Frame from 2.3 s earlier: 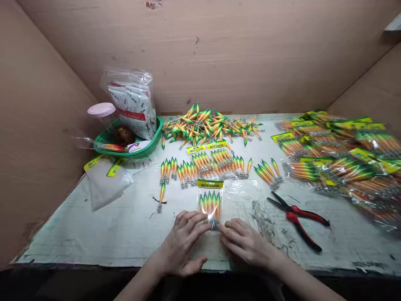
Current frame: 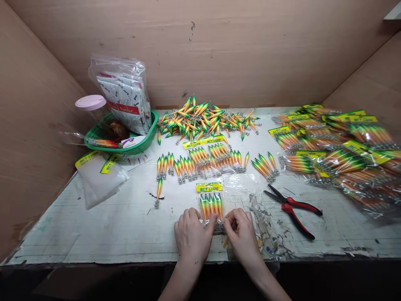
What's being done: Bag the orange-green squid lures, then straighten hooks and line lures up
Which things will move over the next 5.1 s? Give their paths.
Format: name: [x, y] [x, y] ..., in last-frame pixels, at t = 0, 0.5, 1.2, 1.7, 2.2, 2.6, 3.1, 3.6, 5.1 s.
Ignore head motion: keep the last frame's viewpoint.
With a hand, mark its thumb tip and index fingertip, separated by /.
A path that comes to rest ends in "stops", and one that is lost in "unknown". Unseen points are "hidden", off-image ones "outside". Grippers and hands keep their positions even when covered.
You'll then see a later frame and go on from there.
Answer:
clear bag of lures with yellow header: [211, 206] [229, 201] hidden hidden hidden hidden hidden hidden hidden
clear bag of lures with yellow header: [197, 156] [197, 156] [197, 156] [199, 155] [205, 195] [204, 201] [201, 203] [202, 206] [205, 205]
right hand: [228, 217]/[230, 228] [253, 202]/[245, 201] [243, 175]/[241, 170] [204, 170]/[204, 170] [220, 233]/[212, 231] [208, 240]/[205, 243] [209, 241]/[218, 241] [238, 232]/[227, 227] [220, 209]/[220, 213]

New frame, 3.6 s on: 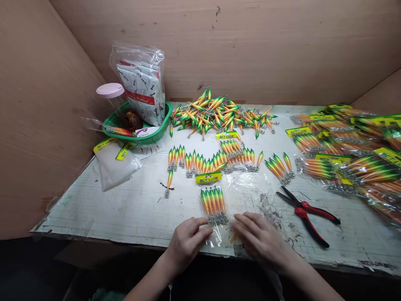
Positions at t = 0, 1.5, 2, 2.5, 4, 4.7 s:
clear bag of lures with yellow header: [212, 200] [215, 199] [244, 164] [366, 131] stops
left hand: [206, 232]/[213, 232] [202, 204]/[200, 201] [200, 195]/[201, 194] [198, 204]/[200, 204] [202, 209]/[207, 206] [207, 211]/[212, 210]
right hand: [247, 230]/[236, 223] [230, 204]/[229, 209] [255, 175]/[254, 180] unknown

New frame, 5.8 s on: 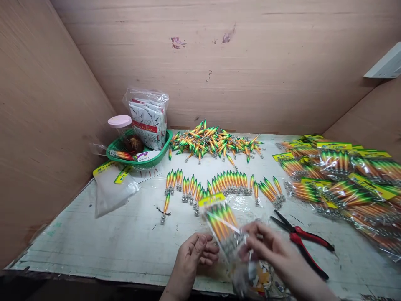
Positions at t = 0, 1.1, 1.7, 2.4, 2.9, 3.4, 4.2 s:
clear bag of lures with yellow header: [221, 222] [203, 212] [202, 214] [201, 215] [202, 216] [203, 218] [207, 221]
left hand: [205, 237]/[211, 245] [200, 240]/[196, 232] [202, 239]/[189, 231] [201, 240]/[185, 232] [191, 245]/[192, 235] [194, 248]/[201, 253] [196, 234]/[198, 243]
right hand: [247, 236]/[247, 242] [219, 242]/[217, 249] [207, 247]/[207, 253] [202, 249]/[203, 259] [266, 224]/[262, 221] [229, 250]/[217, 249] [222, 230]/[222, 239]

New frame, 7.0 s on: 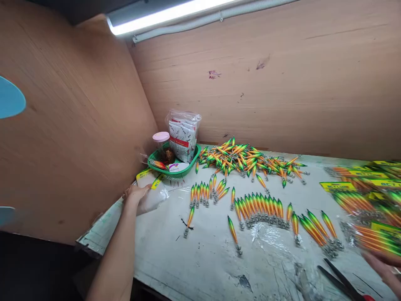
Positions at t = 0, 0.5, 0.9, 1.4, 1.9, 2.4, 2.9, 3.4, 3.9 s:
clear plastic bag with yellow header: hidden [157, 189] [188, 195] [243, 207] [252, 236] [248, 228] [245, 236] stops
orange-green squid lure: [310, 232] [310, 232] [310, 232] [320, 231] [272, 258] [250, 227] [238, 229] [236, 228] [235, 227]
orange-green squid lure: [330, 227] [330, 227] [330, 227] [330, 227] [330, 227] [330, 227] [330, 227] [323, 223] [289, 280]

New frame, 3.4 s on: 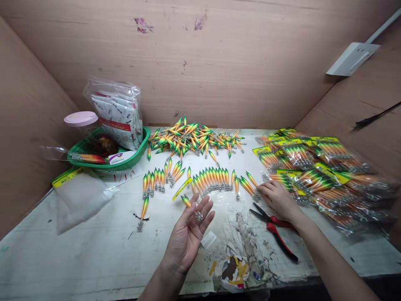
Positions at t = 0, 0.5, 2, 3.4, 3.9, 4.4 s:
clear plastic bag with yellow header: [195, 212] [194, 213] [196, 217] [196, 218] stops
orange-green squid lure: [190, 206] [189, 205] [190, 210] [190, 215] [192, 218] [190, 218]
orange-green squid lure: [253, 180] [225, 238] [193, 209] [194, 212] [196, 215] [194, 215]
orange-green squid lure: [246, 186] [246, 186] [240, 246] [198, 209] stops
orange-green squid lure: [249, 185] [249, 185] [249, 185] hidden [208, 214] [202, 209]
left hand: [194, 205]/[197, 196] [193, 200]/[199, 197] [195, 204]/[201, 200] [202, 210]/[200, 201] [206, 215]/[209, 207] [199, 212]/[204, 208]
right hand: [263, 191]/[256, 190] [254, 261]/[241, 260] [279, 274]/[265, 262] unknown

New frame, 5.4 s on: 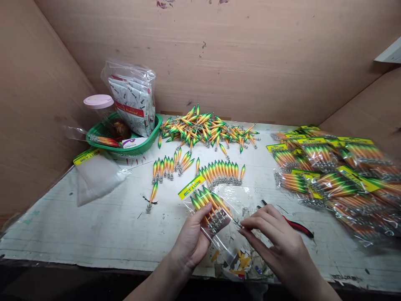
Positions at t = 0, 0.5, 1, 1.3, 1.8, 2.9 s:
clear plastic bag with yellow header: [207, 211] [221, 208] [227, 213] [225, 213] [224, 210] [224, 209]
orange-green squid lure: [199, 207] [213, 210] [218, 214] [217, 213] [216, 211] [216, 210]
orange-green squid lure: [203, 206] [217, 207] [222, 215] [221, 214] [221, 212] [220, 210]
orange-green squid lure: [207, 203] [222, 206] [227, 214] [225, 213] [224, 211] [224, 210]
orange-green squid lure: [212, 201] [227, 204] [231, 215] [230, 214] [229, 211] [228, 209]
orange-green squid lure: [222, 207] [233, 203] [236, 214] [235, 213] [234, 211] [234, 209]
left hand: [213, 204]/[216, 200] [230, 210]/[231, 207] [228, 241]/[217, 216] [224, 238]/[210, 213] [221, 235]/[208, 211] [211, 231]/[215, 239]
right hand: [246, 228]/[240, 229] [248, 232]/[244, 236] [227, 250]/[224, 252] [219, 244]/[219, 248] [217, 242]/[216, 248] [243, 233]/[239, 239]

